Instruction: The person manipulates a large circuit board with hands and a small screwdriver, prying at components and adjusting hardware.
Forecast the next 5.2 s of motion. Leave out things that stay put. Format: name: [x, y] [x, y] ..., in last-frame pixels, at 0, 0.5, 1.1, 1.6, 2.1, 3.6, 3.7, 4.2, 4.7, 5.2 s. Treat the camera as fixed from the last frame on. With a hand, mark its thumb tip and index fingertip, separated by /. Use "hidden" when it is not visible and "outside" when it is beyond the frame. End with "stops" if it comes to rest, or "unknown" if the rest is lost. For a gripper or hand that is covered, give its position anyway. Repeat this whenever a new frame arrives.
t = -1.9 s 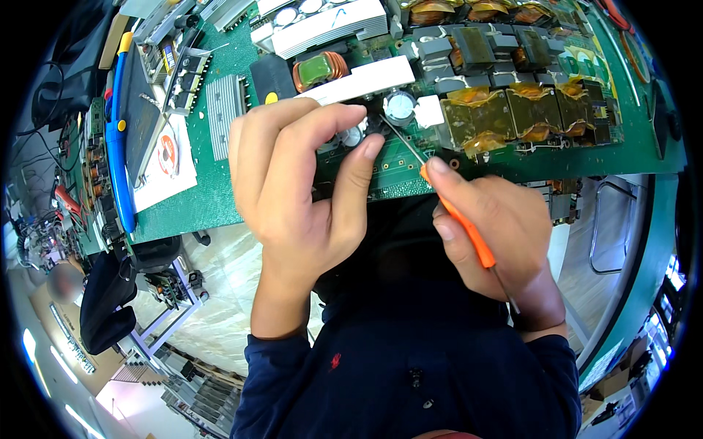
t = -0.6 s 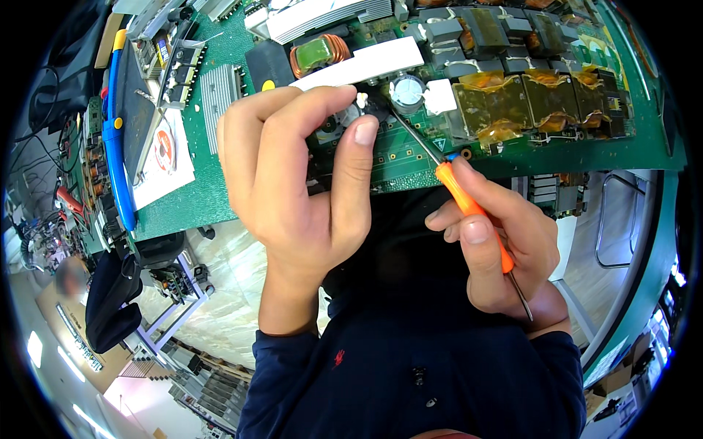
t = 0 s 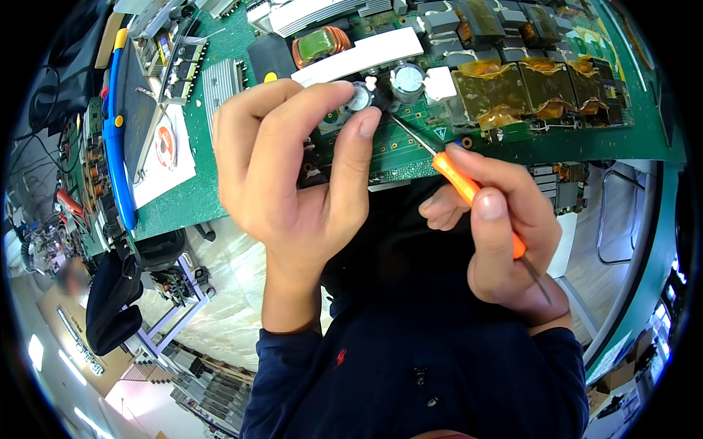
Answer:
orange-handled screwdriver: [475, 199] [476, 199] [497, 168] [453, 209] [453, 208] [446, 208] [445, 210] [462, 191] [461, 195] [473, 184]
black cylindrical capacitor with silver top: [359, 98] [361, 95] [371, 90] [374, 92] [381, 98] [367, 92] [367, 93] [355, 92] [371, 87] [391, 86]
left hand: [364, 107]/[332, 85] [358, 109]/[339, 88] [351, 110]/[345, 72] [364, 117]/[358, 82] [372, 118]/[375, 68] [362, 110]/[344, 86] [360, 109]/[344, 84] [349, 110]/[329, 80] [348, 112]/[321, 81] [310, 120]/[292, 44]
right hand: [466, 200]/[443, 153] [474, 195]/[440, 151] [474, 111]/[432, 122] [441, 218]/[424, 184] [447, 227]/[426, 183] [422, 214]/[403, 167] [417, 208]/[399, 167] [426, 191]/[403, 147] [455, 257]/[478, 189] [488, 243]/[488, 193]

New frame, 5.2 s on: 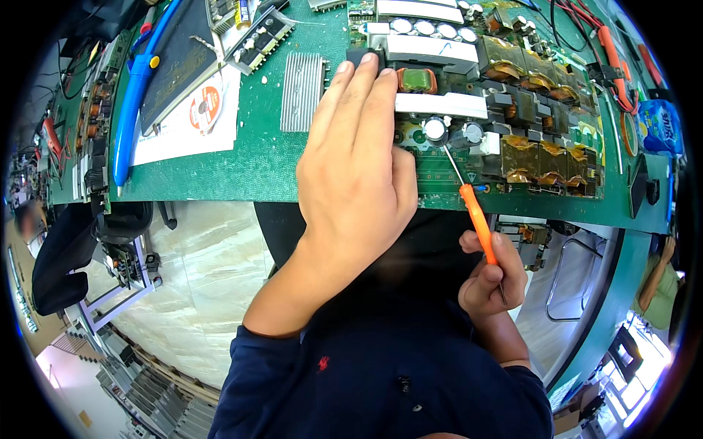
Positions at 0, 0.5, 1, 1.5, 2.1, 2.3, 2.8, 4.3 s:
orange-handled screwdriver: [479, 223] [503, 208] [513, 210] [482, 221] [503, 207] [491, 197] [533, 251] [542, 239]
black cylindrical capacitor with silver top: [435, 132] [427, 130] [434, 130] [435, 130] [430, 126] [412, 132] [413, 144] hidden
left hand: [372, 137]/[392, 71] [372, 136]/[391, 73] [376, 140]/[394, 74] [374, 138]/[393, 75] [377, 134]/[391, 73] [378, 138]/[388, 74] [390, 156]/[395, 129] outside
right hand: [484, 270]/[489, 232] [532, 263]/[522, 208] [557, 252]/[532, 208] [505, 269]/[494, 214] [535, 249]/[507, 191] [535, 244]/[506, 185] [568, 297]/[539, 249] [570, 279]/[556, 237]

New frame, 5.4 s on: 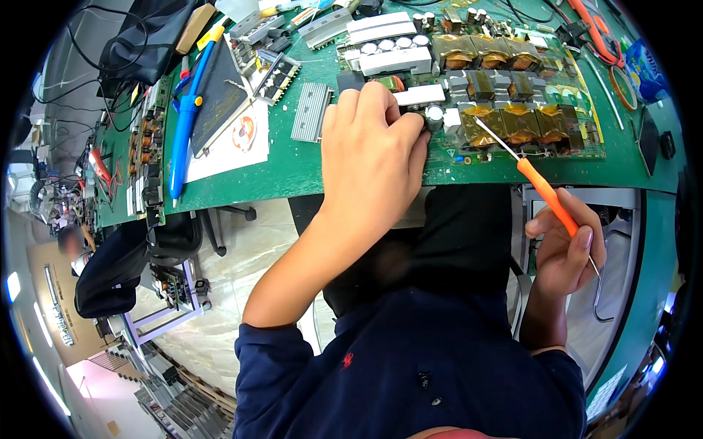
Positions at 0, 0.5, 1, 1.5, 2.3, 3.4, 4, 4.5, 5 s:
orange-handled screwdriver: [549, 194] [548, 196] [492, 194] [477, 209] [435, 207] [463, 201] [447, 200] [466, 199] [456, 199]
left hand: [415, 137]/[413, 126] [410, 201]/[420, 191] [405, 125]/[402, 95] [412, 137]/[417, 101] [411, 139]/[418, 103] [403, 145]/[414, 107] [400, 146]/[412, 105] [398, 143]/[409, 102] [394, 143]/[408, 100]
right hand: [590, 230]/[560, 184] [591, 234]/[556, 187] [495, 242]/[495, 202] [476, 249]/[478, 212] [412, 230]/[422, 188] [455, 233]/[452, 193] [432, 230]/[445, 175] [457, 235]/[454, 178] [442, 232]/[453, 176]

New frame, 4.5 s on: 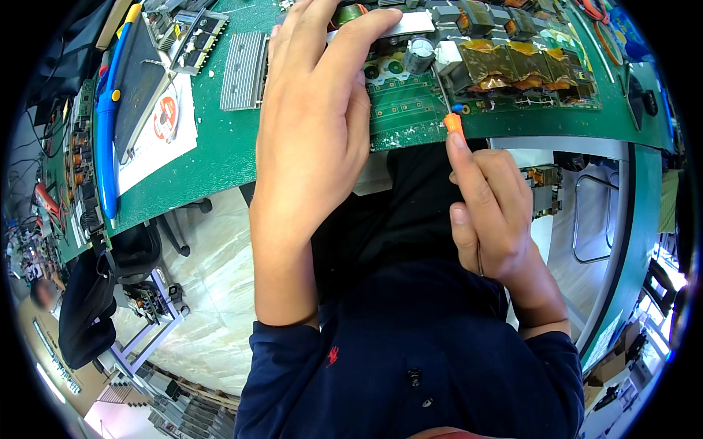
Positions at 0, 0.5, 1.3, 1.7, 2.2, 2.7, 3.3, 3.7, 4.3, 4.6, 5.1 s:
orange-handled screwdriver: [462, 159] [452, 161] [437, 163] [463, 156] [474, 153] [457, 153] [419, 161] [408, 167] [446, 167] [440, 159] [435, 153]
left hand: [368, 94]/[382, 37] [363, 94]/[381, 34] [362, 95]/[383, 33] [358, 94]/[379, 29] [357, 91]/[378, 24] [353, 85]/[377, 19] [357, 77]/[383, 10] [359, 80]/[389, 10] [369, 89]/[408, 42] [380, 77]/[421, 40] [394, 67]/[418, 41]
right hand: [452, 204]/[447, 134] [436, 203]/[445, 133] [405, 211]/[433, 117] [453, 195]/[445, 121] [470, 197]/[450, 130] [443, 199]/[441, 124] [348, 232]/[415, 112] [336, 235]/[397, 112] [391, 225]/[426, 113] [400, 196]/[460, 99] [380, 208]/[441, 105]

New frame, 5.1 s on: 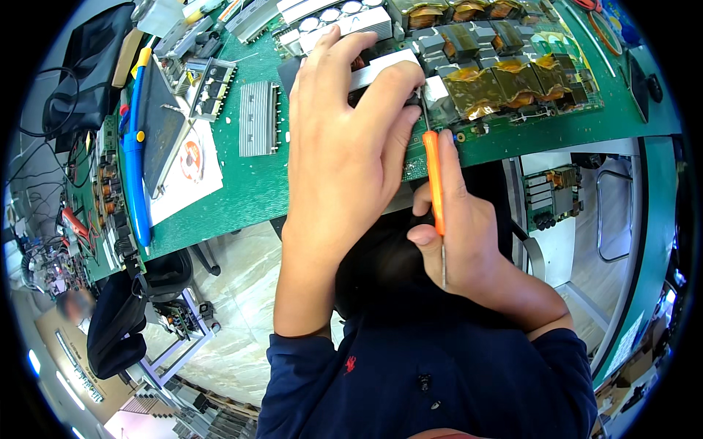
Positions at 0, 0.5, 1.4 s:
black cylindrical capacitor with silver top: [412, 95] [403, 98] [201, 88]
left hand: [390, 104]/[407, 77] [383, 102]/[393, 80] [212, 83]/[198, 71]
right hand: [389, 235]/[438, 135] [411, 219]/[438, 132] [418, 222]/[439, 141]

